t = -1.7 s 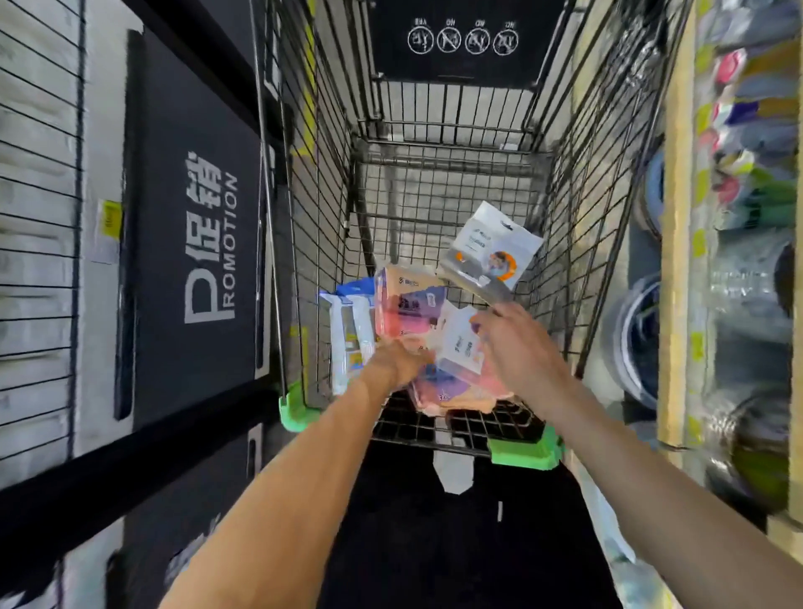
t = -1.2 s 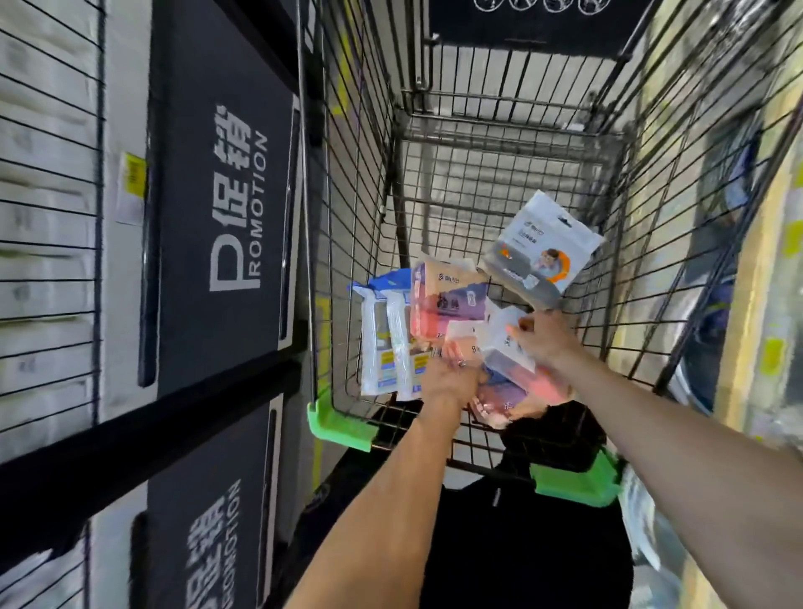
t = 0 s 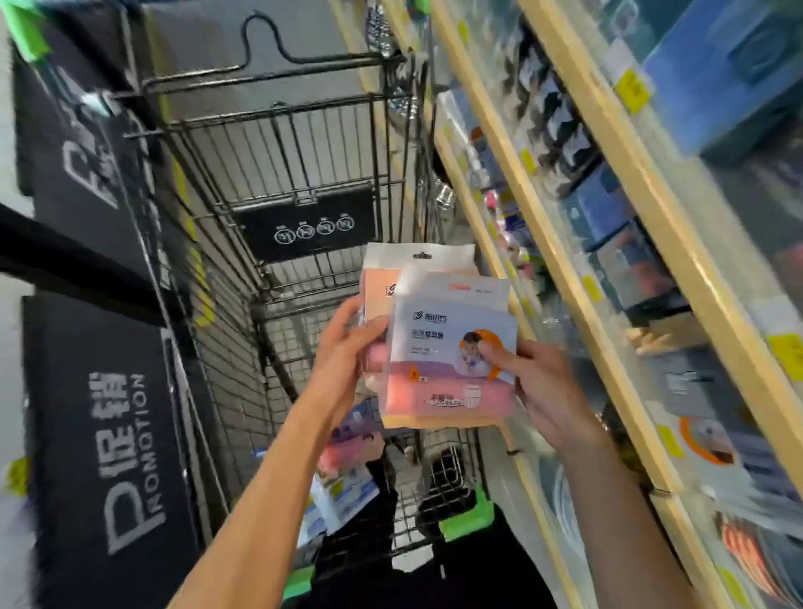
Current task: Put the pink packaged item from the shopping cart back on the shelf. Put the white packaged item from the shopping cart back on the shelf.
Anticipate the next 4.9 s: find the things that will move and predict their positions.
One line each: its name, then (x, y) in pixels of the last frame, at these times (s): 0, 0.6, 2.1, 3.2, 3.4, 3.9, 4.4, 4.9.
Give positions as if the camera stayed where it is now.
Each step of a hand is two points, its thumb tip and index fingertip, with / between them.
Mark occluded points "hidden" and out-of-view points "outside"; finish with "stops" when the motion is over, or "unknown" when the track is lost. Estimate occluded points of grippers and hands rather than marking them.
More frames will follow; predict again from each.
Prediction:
pink and white packs: (447, 349) (769, 285) (791, 163) stops
white and grey pack: (385, 377) (385, 377) (385, 377) (380, 310) (379, 310) (375, 308) (372, 313) (371, 318)
peach and purple pack: (351, 439) (351, 439) (351, 439) (346, 380) (347, 382) (354, 377) (351, 378) (350, 383)
left hand: (388, 327)/(389, 304) (697, 214)/(712, 193) (429, 201)/(440, 225) (335, 358)/(309, 359) (337, 371)/(307, 363) (334, 368)/(318, 358) stops
right hand: (481, 351)/(475, 342) outside (505, 236)/(511, 245) (380, 317)/(398, 320) (383, 331)/(394, 327) (376, 324)/(404, 327) (367, 326)/(394, 326) (380, 327)/(401, 324)

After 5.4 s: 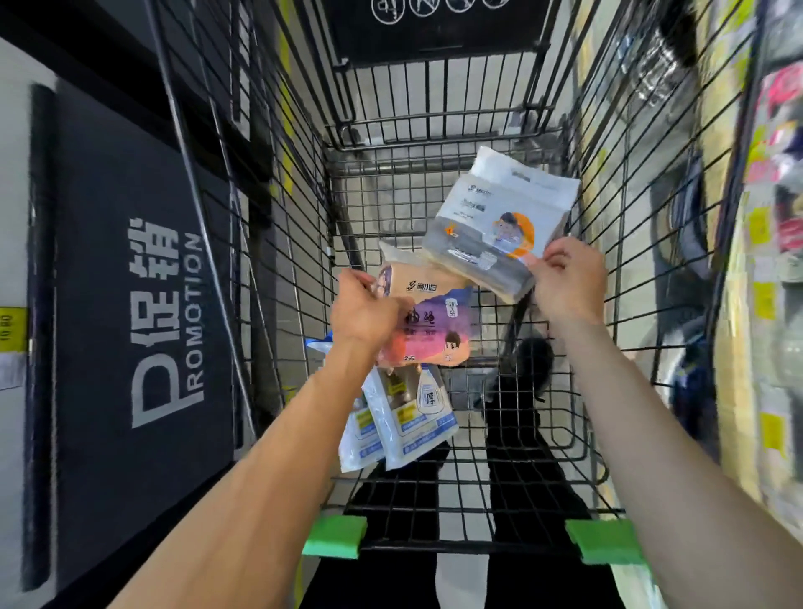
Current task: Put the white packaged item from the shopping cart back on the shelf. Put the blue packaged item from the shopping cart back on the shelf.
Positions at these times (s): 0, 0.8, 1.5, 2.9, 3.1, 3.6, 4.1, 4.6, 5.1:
blue and white packs: (391, 409) (391, 409) hidden (401, 364) (398, 361) (409, 357) (461, 328) (669, 445) outside

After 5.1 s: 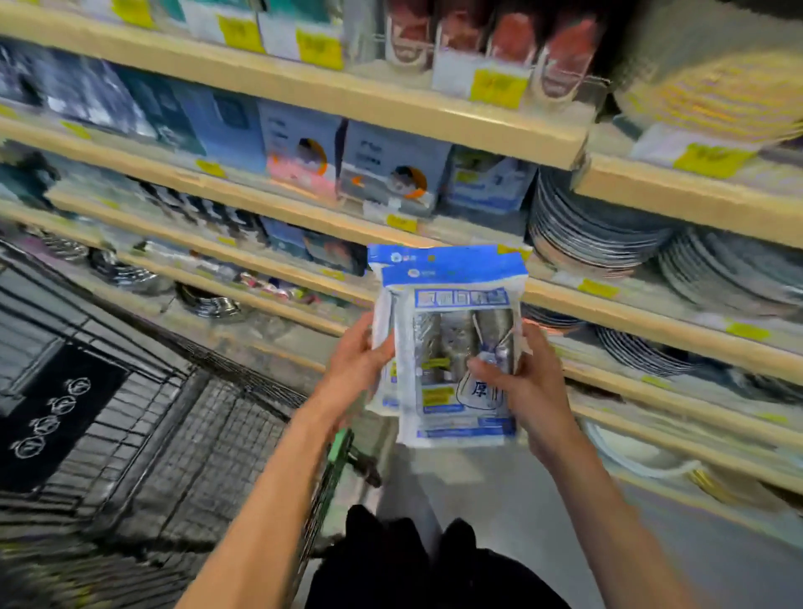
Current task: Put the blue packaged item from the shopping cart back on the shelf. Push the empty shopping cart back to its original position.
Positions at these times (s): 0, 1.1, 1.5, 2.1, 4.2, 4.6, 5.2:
blue and white packs: (452, 348) (526, 290) (478, 232) (485, 197) hidden hidden hidden
black wire shopping cart: (157, 452) (157, 452) (157, 452) (157, 452) outside outside outside
left hand: (404, 338)/(403, 311) (440, 179)/(436, 182) (454, 229)/(446, 226) (467, 203)/(434, 185) outside outside outside
right hand: (465, 366)/(488, 334) (527, 302)/(557, 291) (483, 217)/(517, 216) (507, 213)/(543, 195) (132, 391)/(134, 379) (27, 331)/(27, 326) outside

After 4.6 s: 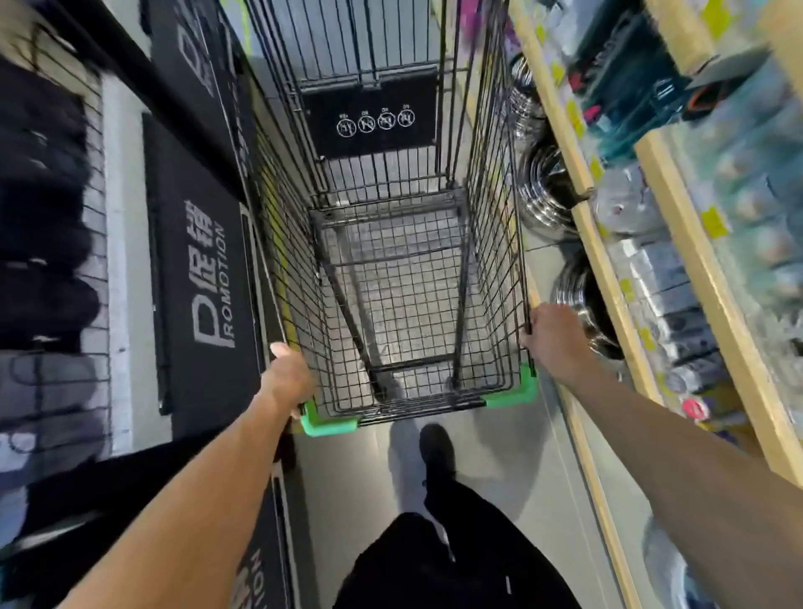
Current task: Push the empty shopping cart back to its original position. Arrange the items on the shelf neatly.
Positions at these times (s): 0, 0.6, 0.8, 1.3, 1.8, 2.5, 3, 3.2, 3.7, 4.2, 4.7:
black wire shopping cart: (391, 245) outside outside outside outside outside stops
left hand: (320, 368)/(267, 349) (243, 131)/(192, 123) (241, 73)/(222, 80) outside outside outside outside outside outside outside outside
right hand: (527, 341)/(532, 338) (424, 72)/(426, 61) (407, 15)/(410, 7) outside outside outside outside outside outside outside outside

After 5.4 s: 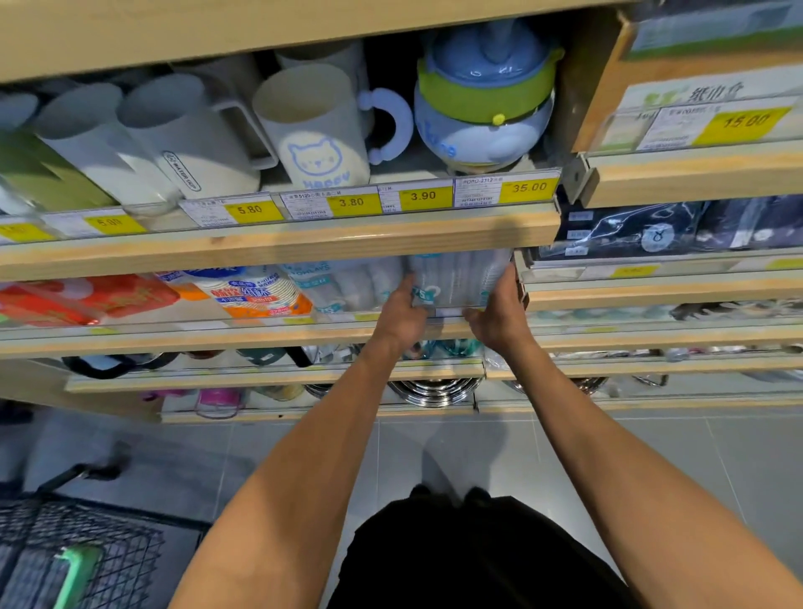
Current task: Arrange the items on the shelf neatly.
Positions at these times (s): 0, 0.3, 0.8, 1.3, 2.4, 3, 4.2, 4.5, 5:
dark purple tissue multipack: (750, 224) (750, 224) (750, 224) (750, 224) (750, 224) (750, 224) outside outside outside
left hand: (422, 311)/(413, 275) (410, 310)/(406, 290) (331, 307)/(310, 301) (316, 310)/(298, 272) (445, 309)/(428, 282) (446, 326)/(426, 296) (759, 218)/(722, 224) (756, 206)/(734, 220) (751, 249)/(724, 228)
right hand: (461, 310)/(495, 265) (460, 327)/(483, 271) (448, 302)/(443, 292) (380, 296)/(396, 263) (470, 323)/(489, 271) (485, 333)/(492, 295) outside outside outside

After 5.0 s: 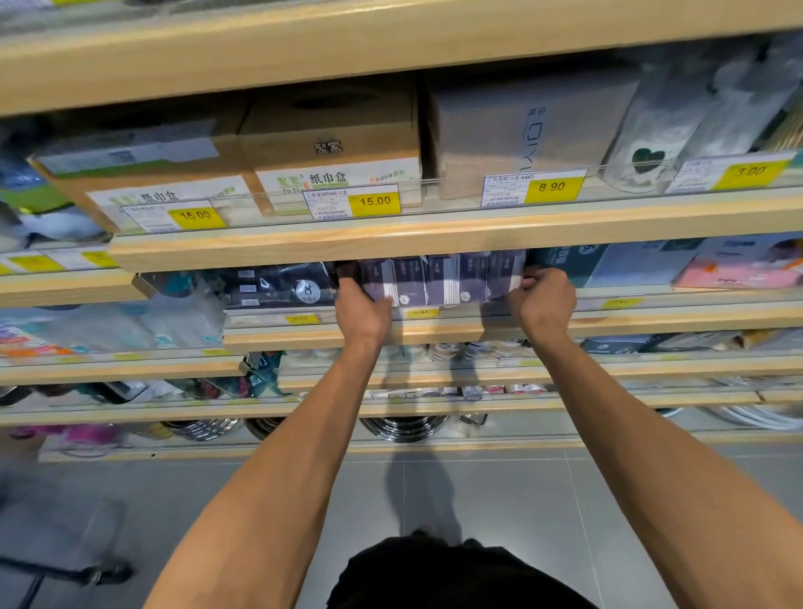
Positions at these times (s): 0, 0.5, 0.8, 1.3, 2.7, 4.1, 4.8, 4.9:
pink and white packs: (747, 261) (747, 261) (747, 261) (747, 261) (747, 261) (781, 257) (797, 257) (797, 257)
dark purple tissue multipack: (439, 279) (426, 281) (417, 284) (420, 281) (411, 279) stops
left hand: (389, 302)/(369, 285) (362, 292)/(349, 292) (354, 304)/(337, 292) (354, 304)/(336, 290) (559, 266)/(549, 277) (770, 278)/(738, 271) outside outside
right hand: (518, 294)/(516, 286) (494, 300)/(509, 282) (495, 308)/(503, 290) (497, 307)/(508, 284) (704, 292)/(687, 266) outside outside outside

